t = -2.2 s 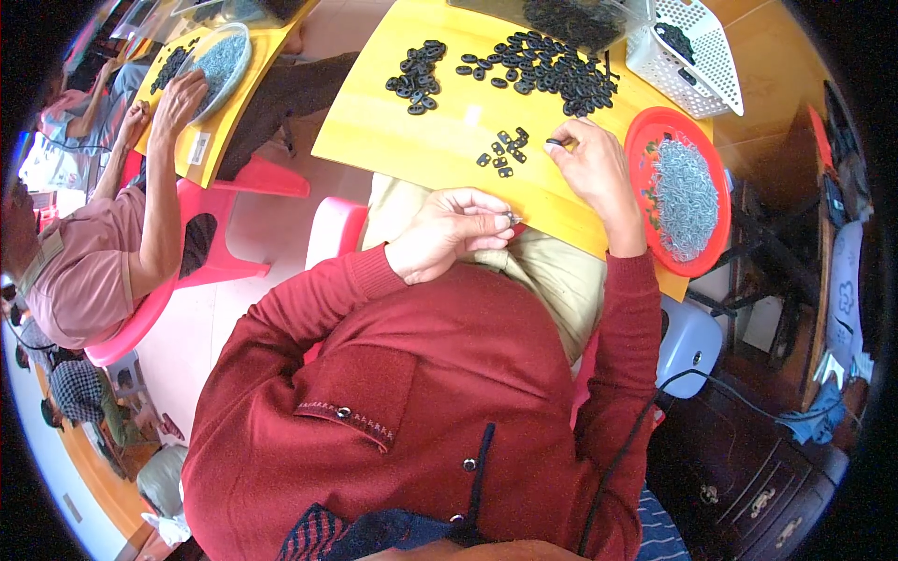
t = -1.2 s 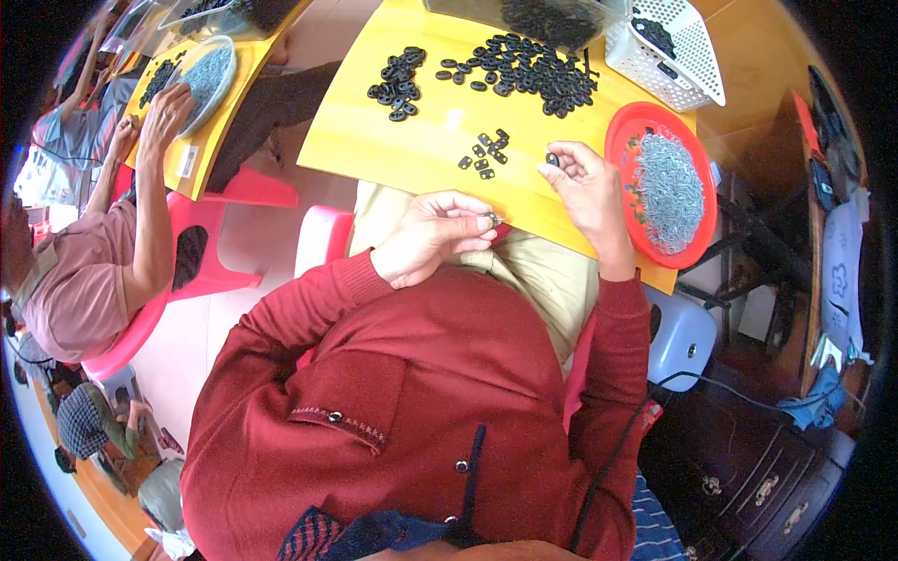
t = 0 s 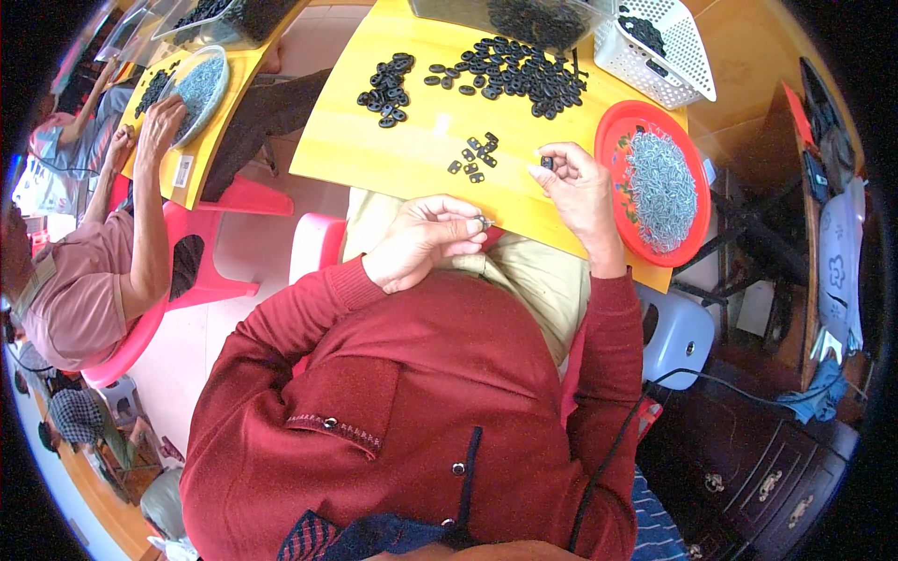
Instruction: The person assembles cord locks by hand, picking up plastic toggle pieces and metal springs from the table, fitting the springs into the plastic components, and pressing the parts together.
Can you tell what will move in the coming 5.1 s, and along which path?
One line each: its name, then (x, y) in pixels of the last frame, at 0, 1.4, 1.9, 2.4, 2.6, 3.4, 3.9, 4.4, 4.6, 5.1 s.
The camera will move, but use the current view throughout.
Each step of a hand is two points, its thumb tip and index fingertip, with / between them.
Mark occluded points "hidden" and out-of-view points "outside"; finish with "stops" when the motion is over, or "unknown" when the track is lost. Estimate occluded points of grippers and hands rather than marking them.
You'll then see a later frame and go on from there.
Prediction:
black oval cord lock shell: (547, 163) (541, 161) (538, 162) (526, 174) (515, 196) (499, 211) (499, 213) stops
right hand: (534, 170)/(539, 157) (536, 172)/(537, 150) (533, 174)/(533, 151) (521, 187)/(520, 165) (510, 210)/(509, 186) (497, 224)/(492, 199) (497, 227)/(492, 203) stops

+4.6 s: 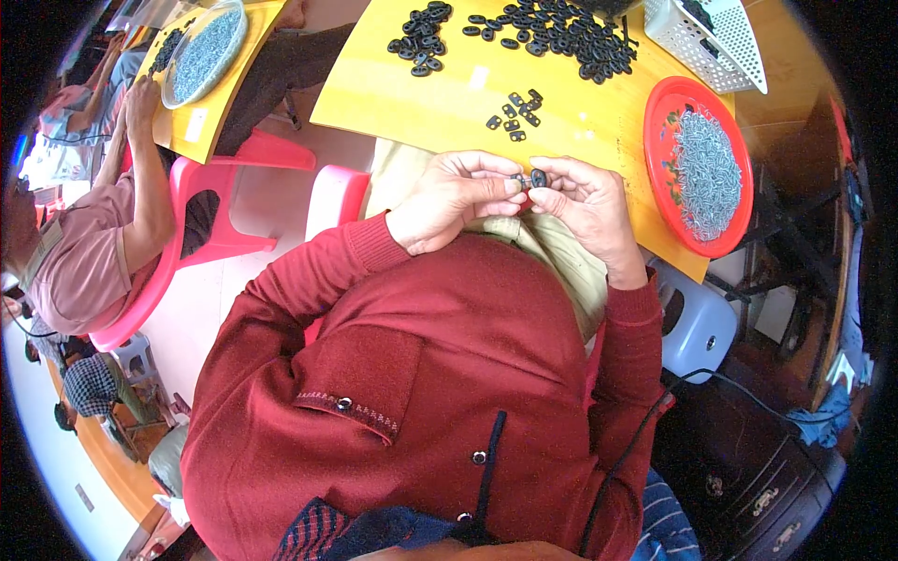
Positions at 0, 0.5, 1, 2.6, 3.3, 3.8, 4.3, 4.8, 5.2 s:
black oval cord lock shell: (537, 178) (535, 181) (532, 182) (529, 180) (529, 181) (527, 186) (526, 185) (522, 186) (519, 190)
left hand: (506, 182)/(516, 172) (509, 181)/(518, 172) (509, 182)/(518, 172) (508, 181)/(516, 175) (505, 182)/(514, 173) (505, 184)/(512, 176) (506, 183)/(512, 177) (505, 186)/(501, 184) (505, 188)/(501, 185)
right hand: (535, 195)/(530, 164) (533, 193)/(527, 169) (530, 194)/(524, 174) (528, 196)/(522, 172) (528, 192)/(520, 172) (527, 198)/(517, 175) (525, 197)/(514, 174) (520, 203)/(514, 174) (515, 211)/(508, 179)

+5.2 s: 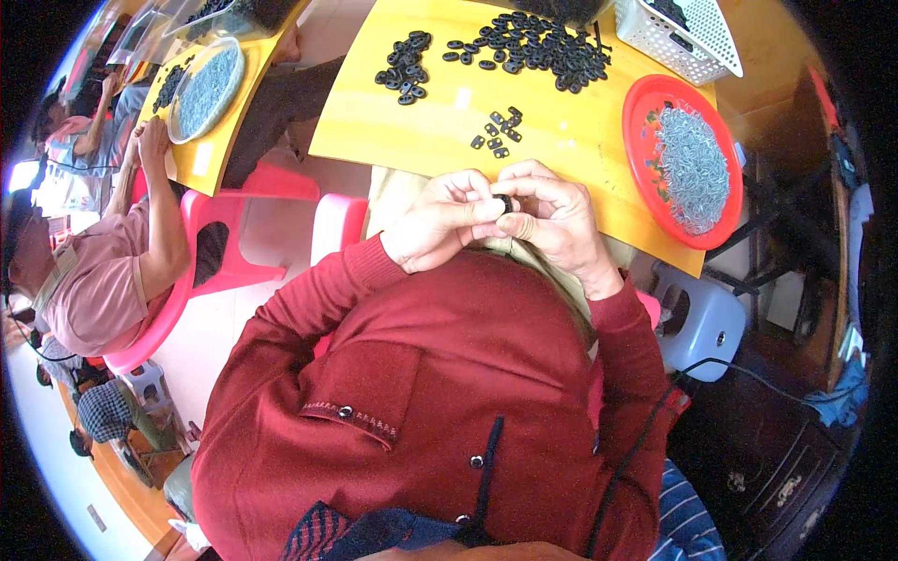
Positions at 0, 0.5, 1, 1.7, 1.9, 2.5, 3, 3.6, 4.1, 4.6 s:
black oval cord lock shell: (504, 203) (501, 209) (500, 208) (497, 208) (500, 205) (587, 133) hidden hidden hidden hidden
black plunger with metal spring: (501, 203) (499, 209) (498, 208) (495, 208) (499, 205) (587, 133) hidden hidden hidden hidden
flat black two-hole plunger: (514, 135) (514, 135) (514, 135) (514, 135) (514, 135) (514, 135) (514, 135) (514, 135) (516, 143) (520, 169)
right hand: (501, 223)/(493, 194) (501, 229)/(491, 201) (501, 231)/(493, 198) (498, 227)/(490, 198) (498, 226)/(493, 197) (584, 141)/(589, 130) (701, 45)/(708, 38) (542, 139)/(537, 127) (530, 154)/(528, 148) (531, 192)/(531, 173)

